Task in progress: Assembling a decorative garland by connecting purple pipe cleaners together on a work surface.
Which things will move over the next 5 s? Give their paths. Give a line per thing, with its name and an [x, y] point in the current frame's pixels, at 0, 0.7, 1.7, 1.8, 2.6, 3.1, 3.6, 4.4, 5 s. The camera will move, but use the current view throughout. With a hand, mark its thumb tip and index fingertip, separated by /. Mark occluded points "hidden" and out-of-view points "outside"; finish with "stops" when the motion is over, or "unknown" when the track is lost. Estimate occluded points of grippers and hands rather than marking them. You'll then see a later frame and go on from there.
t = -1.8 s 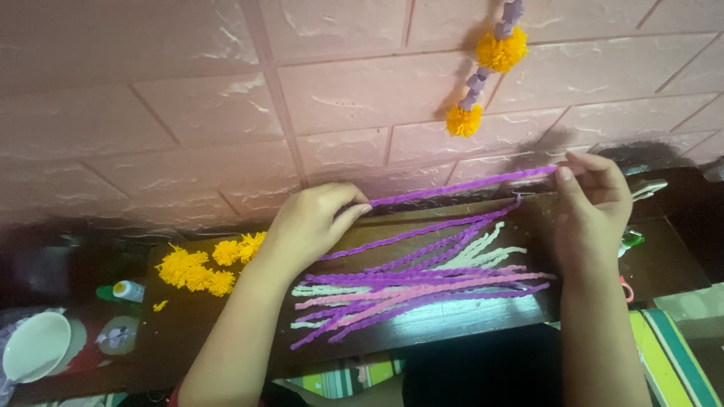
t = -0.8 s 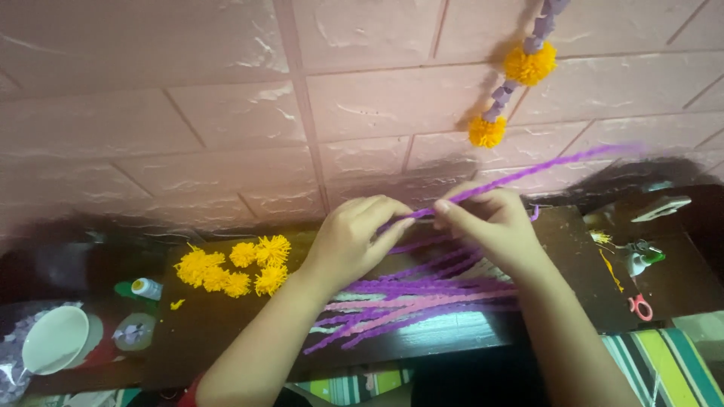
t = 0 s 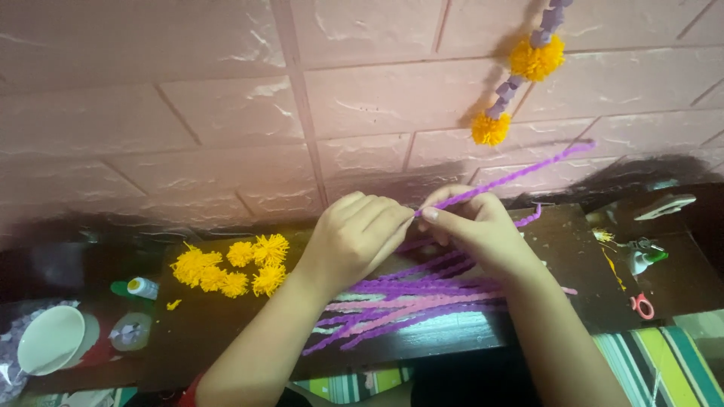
twisted purple pipe cleaner: [493, 184] [537, 258] [488, 188] [504, 199] [495, 191] [498, 200] [465, 190] [493, 203] [460, 194]
left hand: [414, 222]/[410, 220] [403, 221]/[409, 225] [413, 218]/[413, 216] [415, 217]/[417, 216] [410, 219]/[413, 215] [405, 217]/[407, 213] [406, 211]/[408, 215] [411, 216]/[415, 213] [396, 208]/[407, 205]
right hand: [421, 212]/[417, 212] [421, 221]/[415, 222] [427, 206]/[431, 206] [427, 210]/[436, 212] [421, 213]/[425, 208] [426, 211]/[427, 209] [429, 202]/[424, 208] [426, 211]/[428, 207] [436, 198]/[431, 206]

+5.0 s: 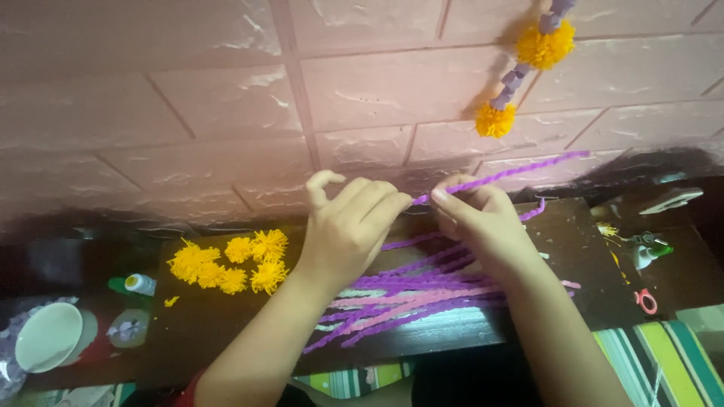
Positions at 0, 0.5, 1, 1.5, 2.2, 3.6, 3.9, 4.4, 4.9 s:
twisted purple pipe cleaner: [460, 188] [445, 193] [469, 210] [448, 190] [436, 199] [425, 212] [424, 217] [423, 210] [424, 204]
left hand: [395, 203]/[406, 200] [401, 201]/[407, 207] [409, 218]/[413, 215] [400, 204]/[402, 201] [404, 204]/[407, 214] [411, 215]/[417, 216] [417, 222]/[421, 222] [413, 213]/[412, 211] [410, 211]/[409, 202]
right hand: [436, 193]/[431, 200] [425, 198]/[418, 209] [424, 209]/[427, 212] [433, 195]/[426, 200] [425, 202]/[418, 209] [430, 207]/[423, 214] [429, 209]/[425, 220] [426, 211]/[421, 220] [438, 199]/[438, 219]

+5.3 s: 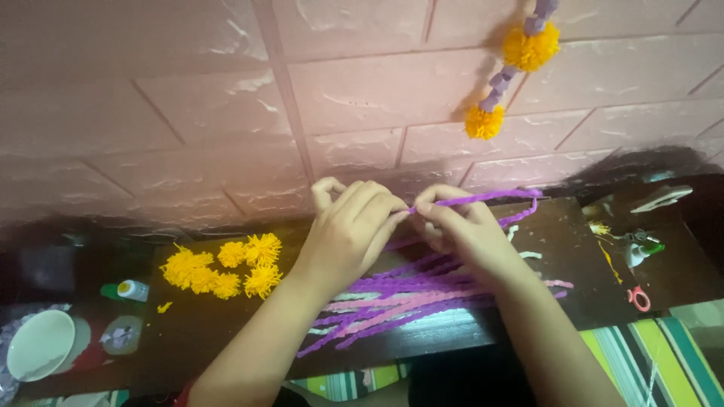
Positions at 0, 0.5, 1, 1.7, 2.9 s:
twisted purple pipe cleaner: [412, 210] [413, 218] [403, 212] [402, 226] [391, 223]
left hand: [401, 214]/[402, 210] [404, 212]/[409, 219] [390, 212]/[394, 214] [420, 235]/[417, 241] [401, 225]/[411, 230]
right hand: [420, 205]/[416, 218] [420, 222]/[413, 220] [426, 206]/[421, 216] [428, 214]/[431, 240] [438, 212]/[445, 241]

